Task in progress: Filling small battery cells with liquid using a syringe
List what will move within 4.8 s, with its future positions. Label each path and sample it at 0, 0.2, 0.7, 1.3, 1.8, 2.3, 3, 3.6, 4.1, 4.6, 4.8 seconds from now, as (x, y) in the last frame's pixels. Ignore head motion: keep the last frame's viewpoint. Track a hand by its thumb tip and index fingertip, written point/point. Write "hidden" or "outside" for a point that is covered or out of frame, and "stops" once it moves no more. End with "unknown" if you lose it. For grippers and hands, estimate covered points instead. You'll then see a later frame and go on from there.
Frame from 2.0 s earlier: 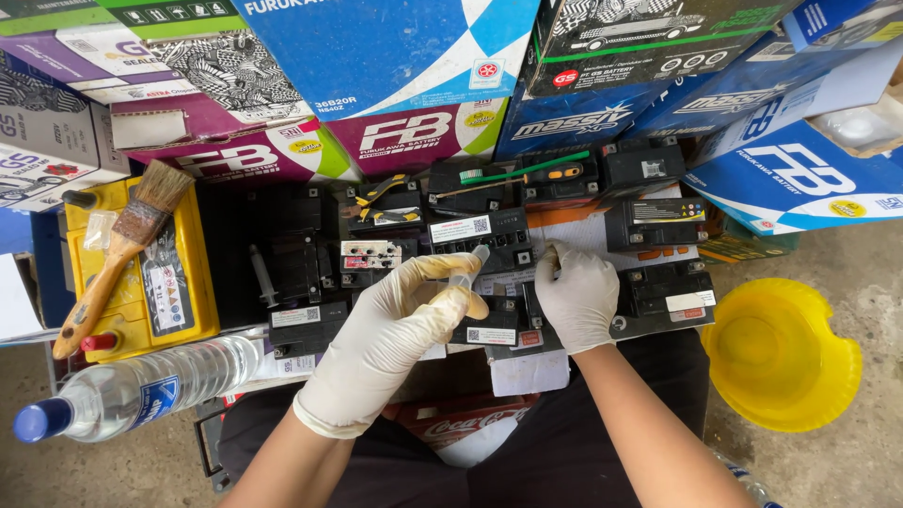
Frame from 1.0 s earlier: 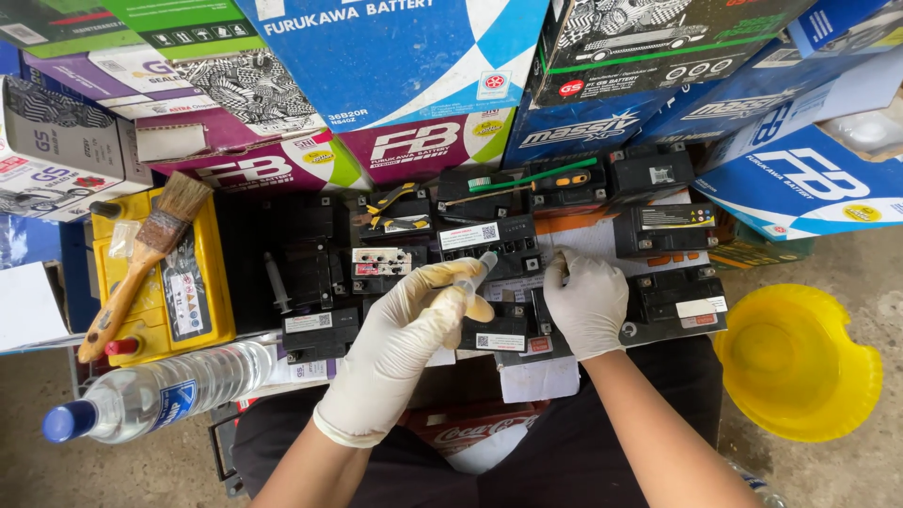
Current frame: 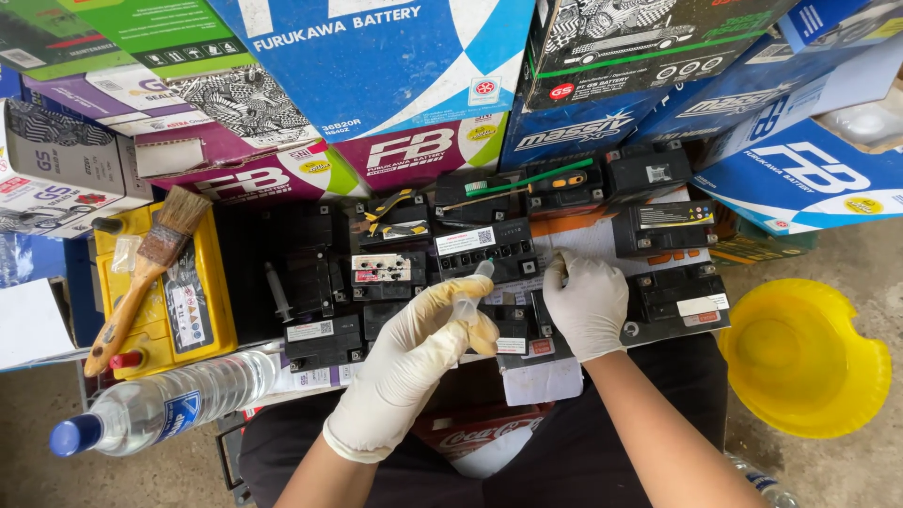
clear plastic syringe with green-hub needle: (468, 299) (468, 301) (470, 297) (469, 298) (472, 307) (462, 272) (476, 259) (496, 235) (526, 211) (490, 223) (488, 224)
left hand: (468, 333)/(489, 287) (469, 320)/(488, 287) (468, 319)/(488, 294) (469, 313)/(490, 291) (500, 361)/(500, 286) (477, 284)/(489, 253) (491, 285)/(499, 240) (515, 266)/(515, 242) (429, 281)/(394, 235) (475, 300)/(430, 225) (476, 299)/(432, 226)
right hand: (563, 266)/(565, 264) (563, 266)/(564, 265) (563, 265)/(566, 262) (564, 266)/(565, 264) (563, 266)/(561, 265) (563, 266)/(561, 267) (580, 267)/(585, 232) (503, 246)/(485, 196) (554, 178)/(552, 112) (511, 178)/(491, 123) (515, 173)/(487, 133)

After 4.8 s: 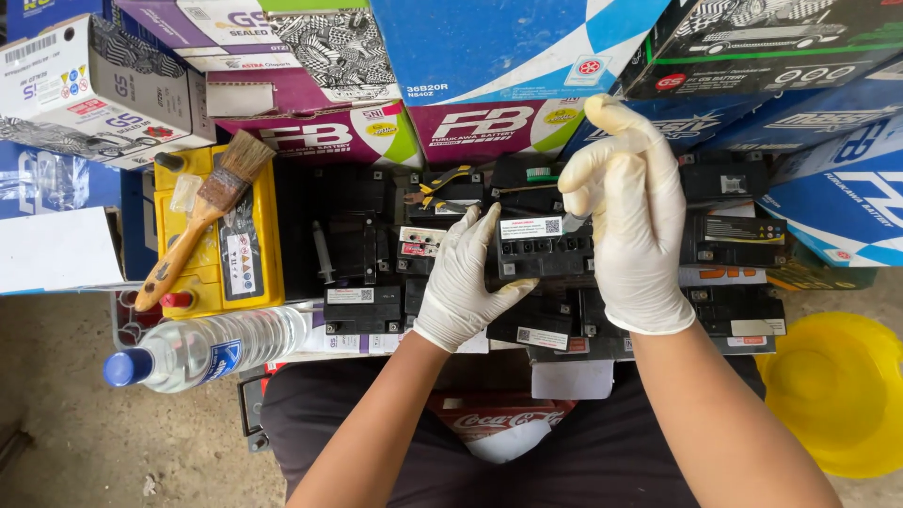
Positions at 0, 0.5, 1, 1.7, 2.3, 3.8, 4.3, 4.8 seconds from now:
clear plastic syringe with green-hub needle: (584, 207) (613, 199) (608, 197) (595, 191) (599, 184) (604, 167) (606, 181) (601, 185)
right hand: (627, 156)/(595, 112) (712, 129)/(695, 60) (680, 129)/(649, 83) (660, 106)/(625, 91) (637, 101)/(608, 78) (639, 109)/(621, 86) (659, 105)/(635, 98) (655, 102)/(617, 104)

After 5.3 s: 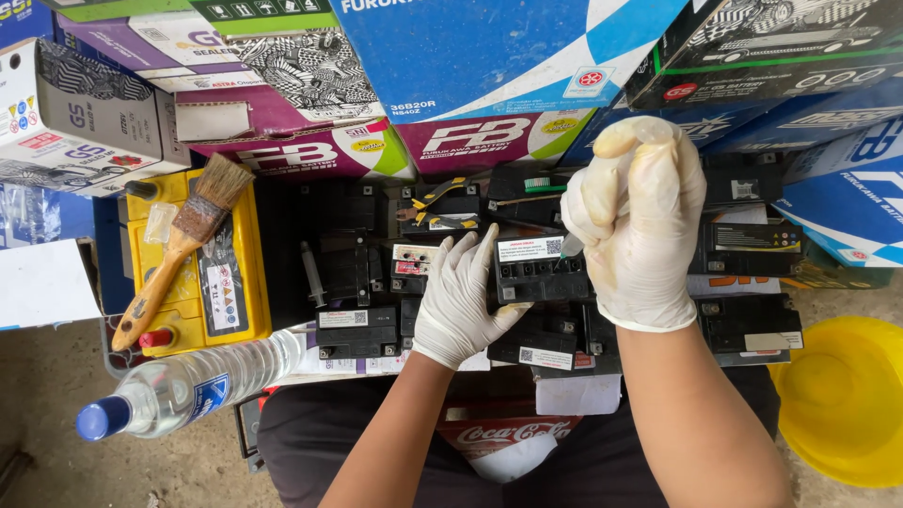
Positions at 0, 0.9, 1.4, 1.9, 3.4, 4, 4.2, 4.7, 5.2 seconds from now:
clear plastic syringe with green-hub needle: (590, 229) (608, 211) (595, 228) (586, 236) (583, 233) (589, 223) (609, 230) (661, 333) (576, 367)
left hand: (528, 305)/(490, 225) (527, 305)/(491, 224) (526, 303)/(489, 224) (526, 305)/(489, 223) (523, 304)/(490, 224) (527, 304)/(489, 224) (526, 304)/(489, 225) (535, 304)/(484, 228) (523, 376)/(517, 318)
right hand: (658, 152)/(610, 150) (690, 147)/(649, 123) (648, 179)/(630, 170) (625, 164)/(591, 167) (641, 171)/(606, 169) (657, 162)/(606, 178) (722, 186)/(676, 163) (704, 366)/(777, 379) (564, 449)/(589, 480)

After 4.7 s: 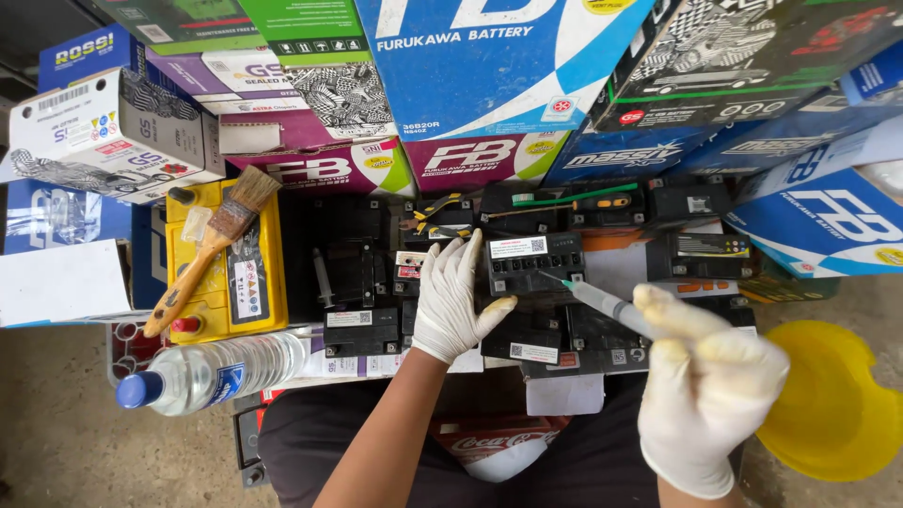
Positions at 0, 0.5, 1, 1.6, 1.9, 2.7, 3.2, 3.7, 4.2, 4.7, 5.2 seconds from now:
clear plastic syringe with green-hub needle: (625, 313) (555, 352) (528, 401) (536, 399) (536, 390) (548, 363) (585, 342) (592, 334) stops
left hand: (519, 301)/(475, 232) (509, 358)/(504, 309) (521, 351)/(535, 328) (532, 345)/(548, 335) (528, 337)/(547, 329) (479, 321)/(476, 296) (519, 316)/(485, 255) (518, 307)/(490, 247) stops
right hand: (660, 340)/(715, 347) (543, 427)/(565, 451) (511, 503)/(534, 407) outside/(521, 401) (518, 501)/(518, 386) (567, 456)/(537, 346) (636, 388)/(574, 318) (649, 368)/(573, 308) (660, 384)/(582, 317) (667, 381)/(591, 319) (664, 375)/(590, 317)

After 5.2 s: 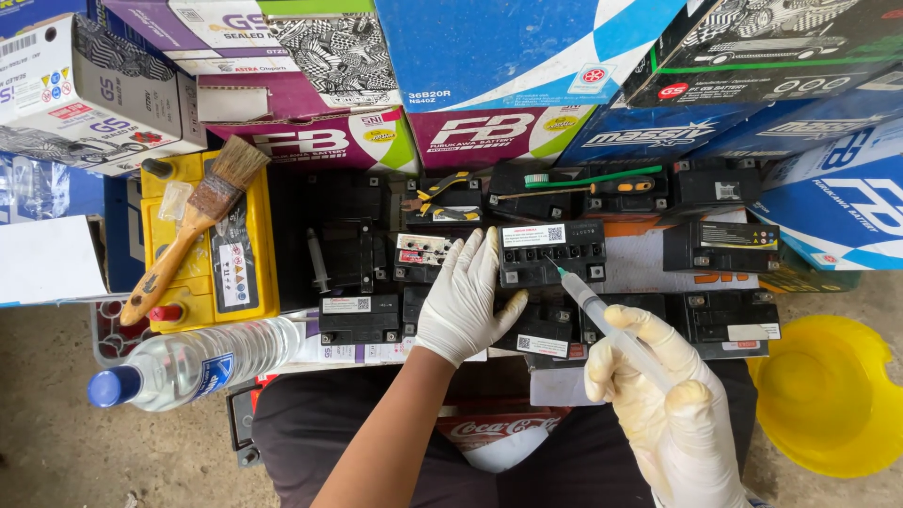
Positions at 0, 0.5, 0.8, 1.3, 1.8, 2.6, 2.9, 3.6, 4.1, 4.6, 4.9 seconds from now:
clear plastic syringe with green-hub needle: (617, 333) (614, 327) (614, 326) (612, 324) (610, 321) (601, 314) (600, 312) (596, 309) (593, 306) (593, 305) (594, 288)
right hand: (696, 391)/(607, 316) (692, 380)/(608, 316) (691, 376)/(608, 316) (686, 374)/(607, 315) (675, 366)/(606, 314) (657, 354)/(601, 309) (653, 351)/(604, 310) (647, 350)/(601, 315) (635, 343)/(599, 317) (627, 332)/(599, 320) (622, 310)/(598, 290)

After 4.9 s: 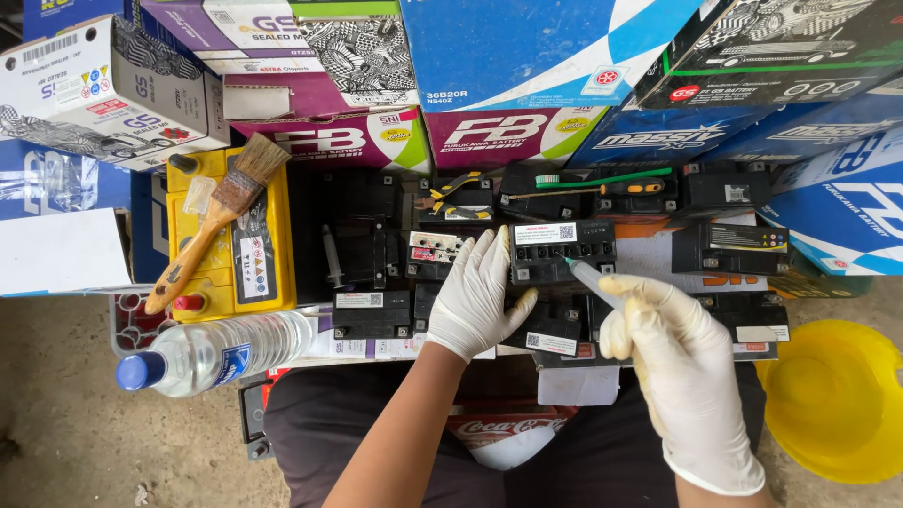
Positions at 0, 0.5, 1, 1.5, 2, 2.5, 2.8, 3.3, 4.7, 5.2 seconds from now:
clear plastic syringe with green-hub needle: (604, 288) (646, 287) (803, 368) outside (851, 470) (809, 441) (803, 439) (792, 430) (794, 421) (794, 430)
left hand: (532, 295)/(506, 228) (535, 294)/(506, 229) (529, 293)/(504, 234) (530, 344)/(523, 311) (780, 487)/(817, 466) (780, 448)/(763, 434) (765, 439)/(738, 428) (771, 438)/(742, 429) (787, 436)/(750, 427) (793, 437)/(748, 428)
right hand: (632, 308)/(608, 290) (683, 303)/(651, 287) (777, 439)/(785, 381) (851, 491)/(877, 460) (814, 485)/(833, 458) (794, 472)/(807, 430) (792, 461)/(803, 429) (774, 449)/(786, 427) (763, 433)/(785, 413) (763, 434)/(765, 410)

